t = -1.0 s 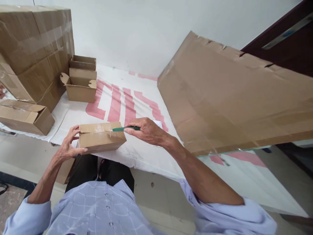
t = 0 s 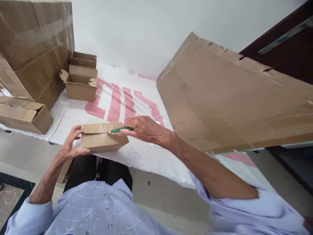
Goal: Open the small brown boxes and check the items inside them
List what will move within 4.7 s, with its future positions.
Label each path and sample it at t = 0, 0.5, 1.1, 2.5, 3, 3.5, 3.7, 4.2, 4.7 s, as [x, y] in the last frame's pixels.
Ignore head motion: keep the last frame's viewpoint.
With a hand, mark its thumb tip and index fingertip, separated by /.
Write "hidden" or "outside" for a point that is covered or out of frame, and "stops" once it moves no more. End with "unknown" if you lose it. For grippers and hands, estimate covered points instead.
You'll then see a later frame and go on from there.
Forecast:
small brown cardboard box: [104, 138] [103, 137] [103, 136] [98, 131] [98, 131] [97, 131] [98, 131] [98, 132] [104, 134]
green utility knife: [129, 133] [143, 135] [138, 146] stops
left hand: [89, 151]/[87, 132] [88, 152]/[84, 123] [87, 151]/[83, 120] [91, 122]/[85, 115] [90, 122]/[85, 116] [89, 123]/[85, 117] [90, 124]/[85, 117] [91, 124]/[85, 117] [91, 126]/[87, 120]

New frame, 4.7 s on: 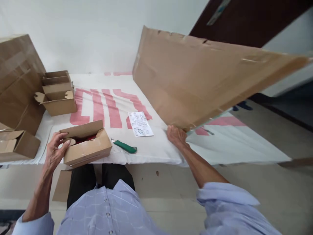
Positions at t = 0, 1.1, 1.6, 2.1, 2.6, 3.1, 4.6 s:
small brown cardboard box: [87, 144] [83, 149] [87, 146] [83, 141] [87, 141] [83, 150] [90, 152]
red snack packet: [87, 139] [87, 139] [87, 139] [87, 139] [87, 139] [87, 139] [79, 127]
left hand: [70, 141]/[68, 136] [66, 145]/[69, 134] [77, 156]/[69, 130] [75, 148]/[67, 127] [64, 146]/[62, 131] [62, 151]/[60, 143] [69, 135]/[72, 124]
right hand: [167, 128]/[166, 131] [165, 125]/[169, 121] [146, 110]/[143, 110] [172, 110]/[174, 113] [144, 113]/[142, 112] [100, 166]/[101, 164] [93, 118]/[95, 118]

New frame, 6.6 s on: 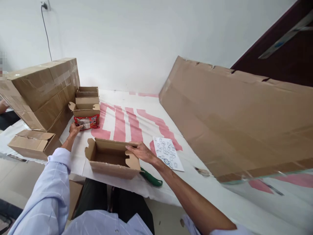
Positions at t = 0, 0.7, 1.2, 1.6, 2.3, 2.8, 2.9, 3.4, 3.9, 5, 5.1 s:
small brown cardboard box: [112, 159] [89, 123] [90, 110] stops
small brown cardboard box: [34, 144] [34, 144] [34, 144] [34, 144] [85, 147] [84, 149] [84, 150] [97, 155] [120, 162] [125, 164] [125, 164]
green utility knife: [151, 178] [151, 178] [145, 175] [148, 177] [146, 165] [138, 170] [139, 169] [151, 178] stops
small white sticker: hidden hidden hidden hidden hidden hidden hidden hidden [101, 166] [101, 166] [129, 160]
left hand: [84, 124]/[80, 122] [97, 135]/[94, 133] [100, 124]/[98, 115] [54, 136]/[49, 128] [76, 157]/[68, 142] [72, 160]/[66, 137] [67, 161]/[64, 139] [77, 161]/[78, 139] [111, 186]/[100, 141] [127, 182]/[119, 147] [128, 181]/[120, 146]
right hand: [122, 144]/[130, 149] [117, 131]/[118, 124] [147, 180]/[146, 174] [148, 180]/[148, 178] [147, 170]/[147, 167] [141, 174]/[140, 172] [141, 174]/[140, 171] [120, 174]/[124, 150] [140, 163]/[137, 154] [131, 155]/[126, 155] [131, 156]/[127, 155]

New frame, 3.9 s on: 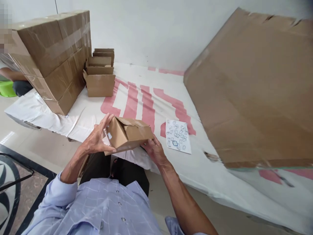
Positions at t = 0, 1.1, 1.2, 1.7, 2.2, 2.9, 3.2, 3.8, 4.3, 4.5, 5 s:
small brown cardboard box: [129, 134] [137, 135] [137, 135] [139, 136] [139, 136] [141, 137] [141, 137] stops
small white sticker: [110, 136] [110, 136] [139, 132] [140, 133] [141, 133] [142, 133] [142, 133] [143, 135] stops
left hand: [118, 154]/[111, 113] [133, 152]/[131, 119] [134, 152]/[132, 119] [135, 152]/[133, 119] [135, 153]/[134, 120] [136, 153]/[135, 120] [136, 153]/[134, 121] [135, 154]/[135, 121] [136, 154]/[137, 122] stops
right hand: [148, 138]/[145, 131] [143, 127]/[137, 128] [142, 128]/[137, 128] [142, 129]/[141, 132] [142, 130]/[142, 133] [144, 130]/[144, 131] [144, 131]/[144, 135] [144, 131]/[146, 135] [147, 128]/[143, 130] [147, 127]/[144, 130] [146, 131]/[147, 138]

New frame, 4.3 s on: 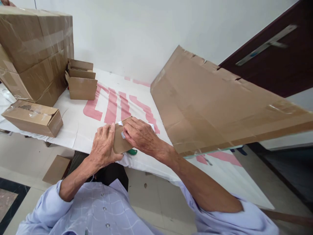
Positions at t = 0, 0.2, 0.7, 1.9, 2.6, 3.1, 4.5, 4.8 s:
small brown cardboard box: [122, 137] [122, 137] [123, 137] [123, 137] [119, 132] [114, 130] [117, 129] [119, 131]
small white sticker: [123, 135] [123, 135] [123, 135] [124, 136] [150, 122] [158, 136] [157, 142] hidden
left hand: [117, 153]/[117, 123] [116, 153]/[116, 124] [117, 154]/[117, 125] [117, 154]/[117, 125] [111, 151]/[108, 121] [109, 145]/[101, 116] [112, 144]/[105, 115] [110, 148]/[108, 118]
right hand: [125, 129]/[122, 131] [125, 128]/[123, 130] [125, 131]/[126, 138] [126, 130]/[126, 136] [152, 122]/[155, 126] [161, 137]/[161, 139] [161, 143]/[160, 145] [165, 137]/[160, 137]

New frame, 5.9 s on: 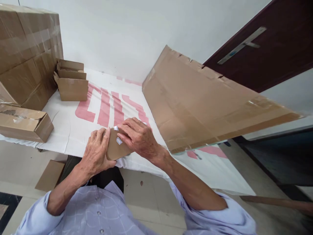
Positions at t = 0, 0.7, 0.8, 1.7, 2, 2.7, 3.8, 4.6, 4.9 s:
small brown cardboard box: [118, 143] [120, 144] [121, 144] [125, 146] [126, 148] [124, 152] [119, 146] [121, 153] [111, 151]
small white sticker: [116, 128] [118, 129] [119, 129] [143, 124] [154, 120] [171, 133] [151, 134] hidden hidden
left hand: [110, 159]/[113, 128] [111, 159]/[116, 129] [111, 160]/[116, 129] [111, 159]/[119, 130] [113, 160]/[122, 134] [109, 162]/[119, 141] [106, 160]/[108, 135] [105, 167]/[113, 144] [95, 167]/[97, 139]
right hand: [119, 130]/[116, 132] [119, 129]/[120, 135] [120, 128]/[121, 136] [138, 124]/[141, 126] [148, 127]/[147, 130] [168, 132]/[155, 137] [151, 135]/[148, 136] [152, 140]/[148, 139] [151, 134]/[148, 132]

